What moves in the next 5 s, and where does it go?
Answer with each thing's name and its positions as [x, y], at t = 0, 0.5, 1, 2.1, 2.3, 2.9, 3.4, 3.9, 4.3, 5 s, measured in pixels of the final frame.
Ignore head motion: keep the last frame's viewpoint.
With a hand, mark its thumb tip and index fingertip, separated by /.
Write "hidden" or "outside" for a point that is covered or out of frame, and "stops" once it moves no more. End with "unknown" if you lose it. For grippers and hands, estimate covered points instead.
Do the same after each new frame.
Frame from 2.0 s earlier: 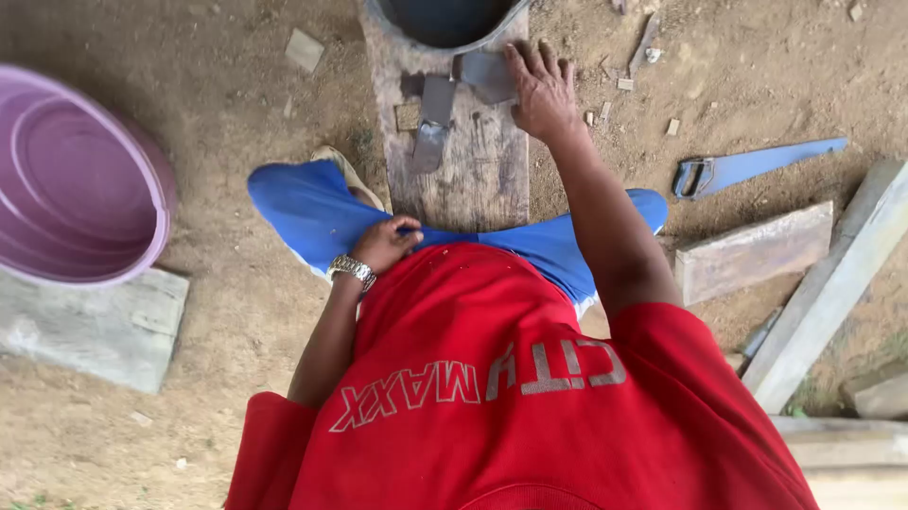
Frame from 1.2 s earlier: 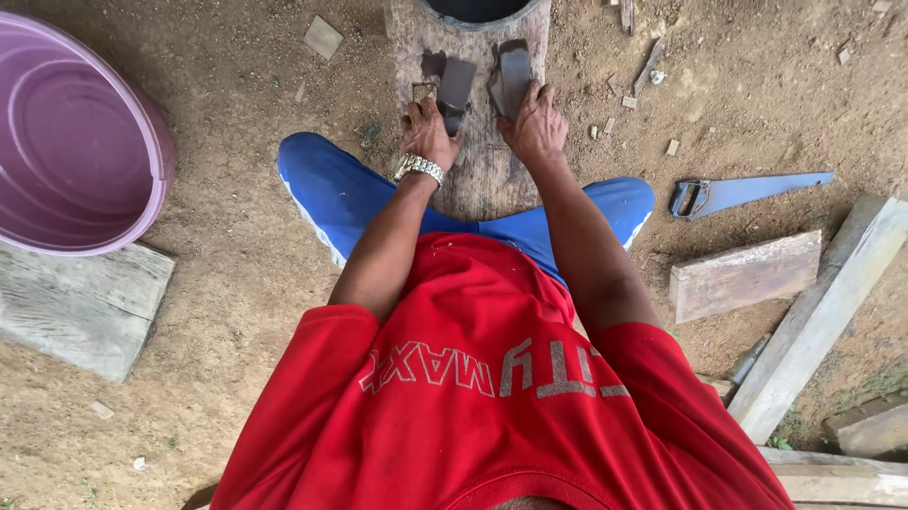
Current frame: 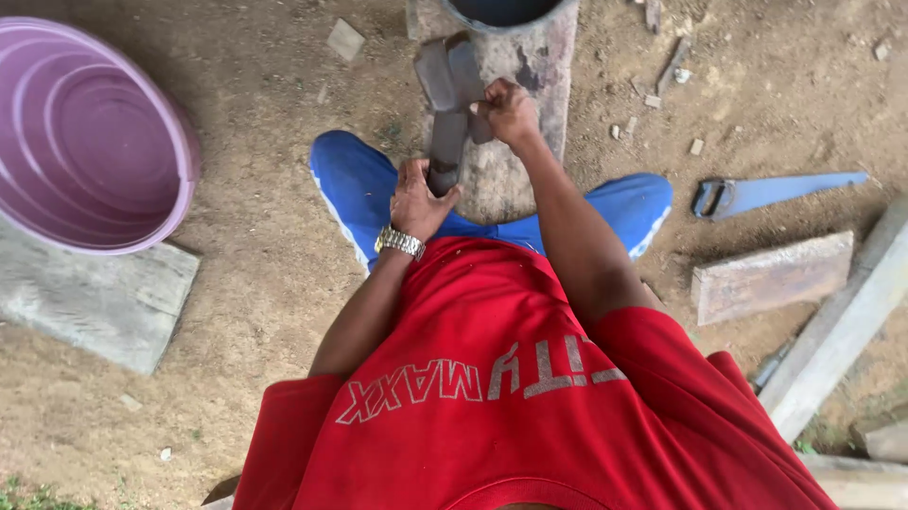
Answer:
flat steel plane blade: [470, 88] [578, 169] [575, 173] [600, 192] [590, 194] [559, 196] [559, 197] [545, 198] [594, 180] [592, 212]
long dark sharpening stone: [447, 149] [542, 83] [556, 89] stops
small metal chip breaker: [441, 178] [528, 108] [500, 117] [490, 105] [506, 116] stops
left hand: [459, 190]/[428, 165] [543, 124]/[515, 88] [509, 124]/[483, 105] [532, 133]/[532, 101] [554, 153]/[560, 146] [551, 180]/[557, 162] [548, 182]/[564, 163] [547, 150]/[546, 149] outside outside/[519, 6]
right hand: [476, 108]/[494, 104] [571, 188]/[581, 175] [573, 189]/[579, 167] [633, 186]/[581, 203] [628, 188]/[576, 183] [590, 194]/[543, 177] [585, 191]/[542, 179] [575, 190]/[537, 196] [605, 188]/[597, 162] [592, 210]/[600, 185]

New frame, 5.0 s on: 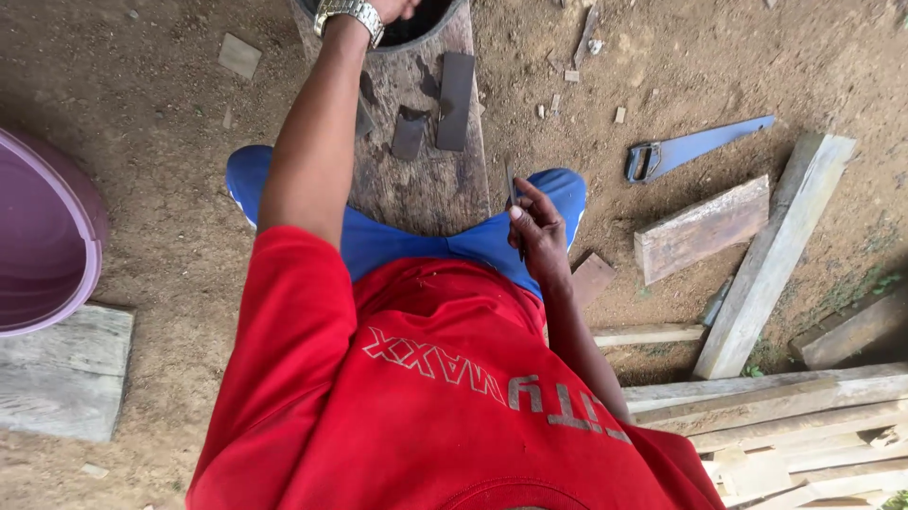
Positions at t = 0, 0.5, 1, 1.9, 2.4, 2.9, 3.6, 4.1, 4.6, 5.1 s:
flat steel plane blade: [515, 210] [518, 200] [519, 202] [464, 129] [463, 125] [466, 122] [466, 143] [469, 106] [473, 98] [471, 97]
left hand: outside/[411, 4] [482, 162]/[469, 103] [492, 133]/[479, 70] [456, 206]/[449, 156] [453, 206]/[447, 168] [451, 195]/[451, 167] [439, 192]/[442, 196] stops
right hand: [514, 210]/[519, 182] [515, 203]/[526, 172] [512, 204]/[528, 170] [454, 137]/[475, 93] [445, 142]/[477, 93] [444, 134]/[477, 88] [452, 155]/[478, 110] [456, 116]/[484, 70] [461, 105]/[487, 63] [461, 107]/[487, 60]

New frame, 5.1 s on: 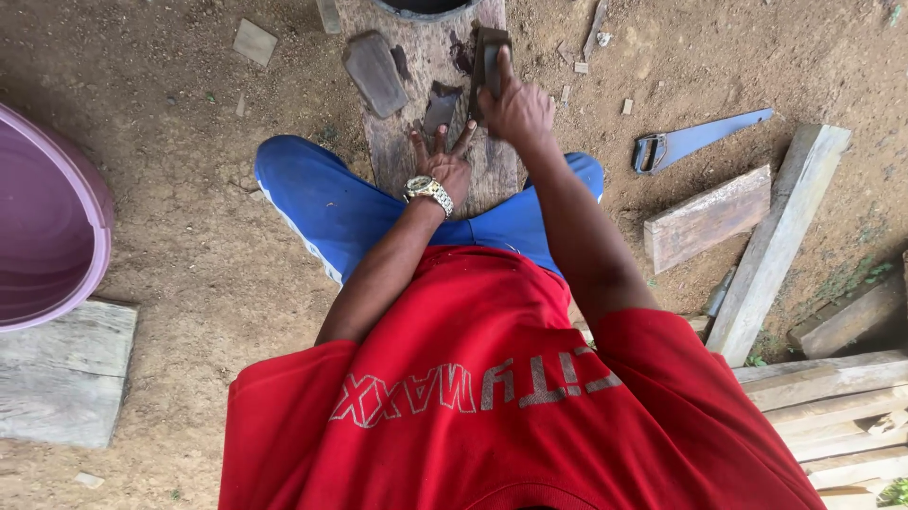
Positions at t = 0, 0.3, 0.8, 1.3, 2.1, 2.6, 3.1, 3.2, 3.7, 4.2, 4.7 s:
flat steel plane blade: [494, 81] [486, 132] [489, 135] [490, 136] [495, 84] [496, 85] [496, 83] [495, 94] [494, 92] [492, 101] [491, 108]
left hand: [458, 176]/[460, 177] [459, 167]/[463, 155] [452, 171]/[462, 164] [448, 166]/[460, 167] [451, 162]/[461, 163] [451, 162]/[461, 167] [450, 163]/[461, 167] [449, 164]/[460, 169] [448, 167]/[458, 171] [445, 168]/[457, 169] [447, 161]/[461, 158]
right hand: [484, 91]/[512, 43] [475, 144]/[498, 97] [480, 144]/[505, 99] [480, 145]/[507, 102] [482, 93]/[510, 50] [484, 93]/[513, 53] [485, 90]/[514, 49] [481, 100]/[510, 59] [483, 100]/[514, 58] [481, 111]/[509, 67] [481, 113]/[510, 70]

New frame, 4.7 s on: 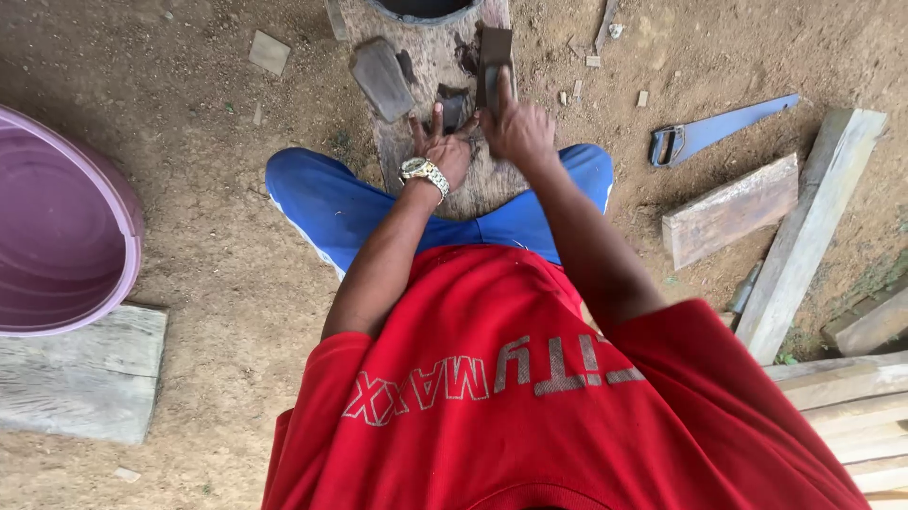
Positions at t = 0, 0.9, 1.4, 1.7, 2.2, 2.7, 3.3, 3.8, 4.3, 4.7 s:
flat steel plane blade: [495, 102] [492, 80] [491, 82] [494, 96] [495, 91] [493, 97] [493, 83] stops
right hand: [485, 108]/[512, 62] [482, 89]/[509, 43] [481, 89]/[508, 44] [480, 104]/[506, 61] [484, 98]/[510, 58] [483, 103]/[509, 63] [484, 90]/[512, 47] [490, 91]/[517, 49] [486, 96]/[512, 50] [487, 99]/[512, 56]

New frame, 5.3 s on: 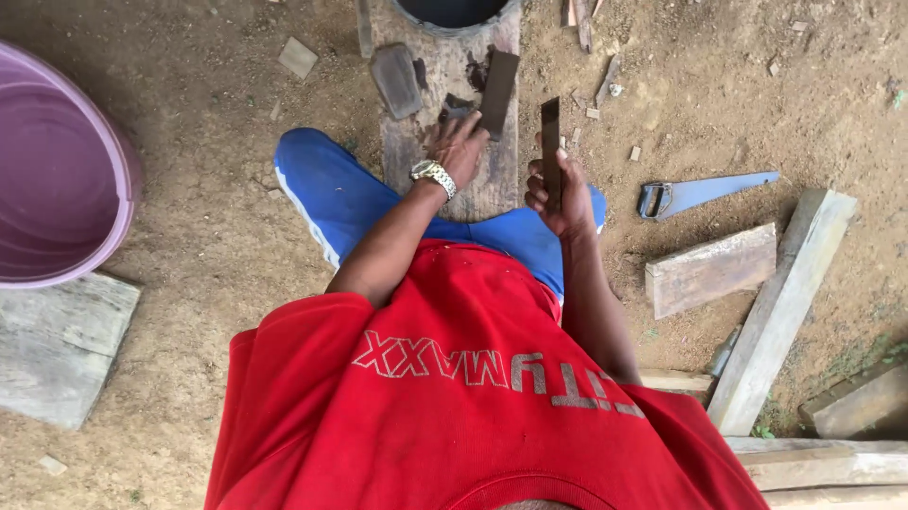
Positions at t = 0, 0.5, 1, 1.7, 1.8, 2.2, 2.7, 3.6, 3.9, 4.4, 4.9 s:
flat steel plane blade: [552, 153] [555, 175] [535, 156] [531, 159] [529, 158] [506, 133] [498, 123] [494, 120] [495, 131] [495, 97] [493, 97]
left hand: [474, 158]/[485, 136] [489, 141]/[477, 105] [490, 141]/[470, 108] [495, 146]/[487, 111] [488, 159]/[483, 120] [478, 173]/[483, 128] [475, 175]/[481, 136] [474, 172]/[482, 157] [474, 177]/[483, 164] [471, 181]/[476, 180] [470, 183]/[475, 184]
right hand: [561, 150]/[539, 137] [564, 166]/[543, 154] [534, 147]/[531, 138] [525, 153]/[540, 136] [520, 152]/[538, 133] [496, 139]/[524, 96] [487, 129]/[508, 86] [483, 136]/[505, 91] [482, 142]/[506, 101] [486, 112]/[508, 69] [484, 107]/[508, 67]

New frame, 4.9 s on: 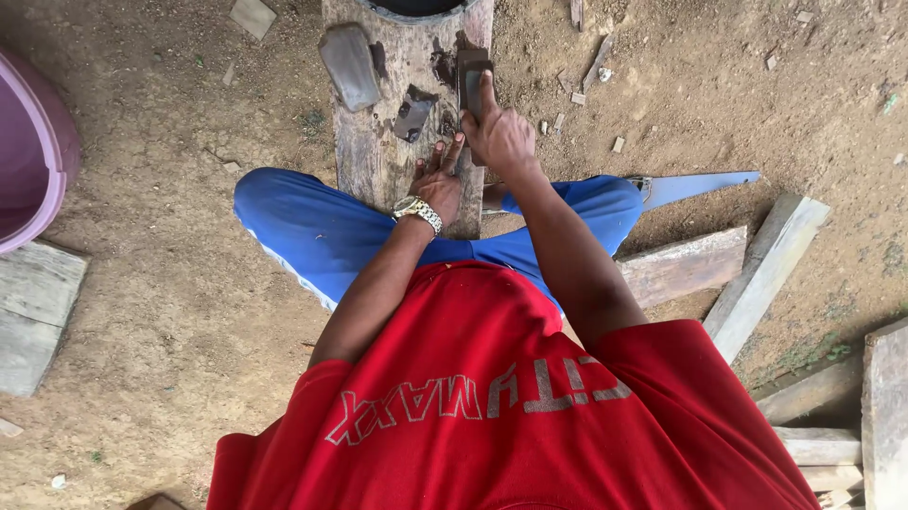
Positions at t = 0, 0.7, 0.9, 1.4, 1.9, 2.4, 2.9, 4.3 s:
flat steel plane blade: [477, 103] [478, 126] [475, 134] [471, 126] [473, 131] [468, 128] [471, 137] [467, 106]
left hand: [448, 196]/[453, 195] [449, 190]/[456, 185] [448, 192]/[458, 175] [446, 194]/[457, 173] [451, 192]/[459, 159] [451, 194]/[454, 171] [452, 193]/[458, 160] [447, 185]/[447, 171]
right hand: [465, 116]/[495, 70] [466, 137]/[493, 90] [462, 144]/[491, 98] [461, 139]/[486, 91] [459, 141]/[488, 94] [460, 142]/[487, 93] [460, 146]/[488, 100] [457, 118]/[483, 72]

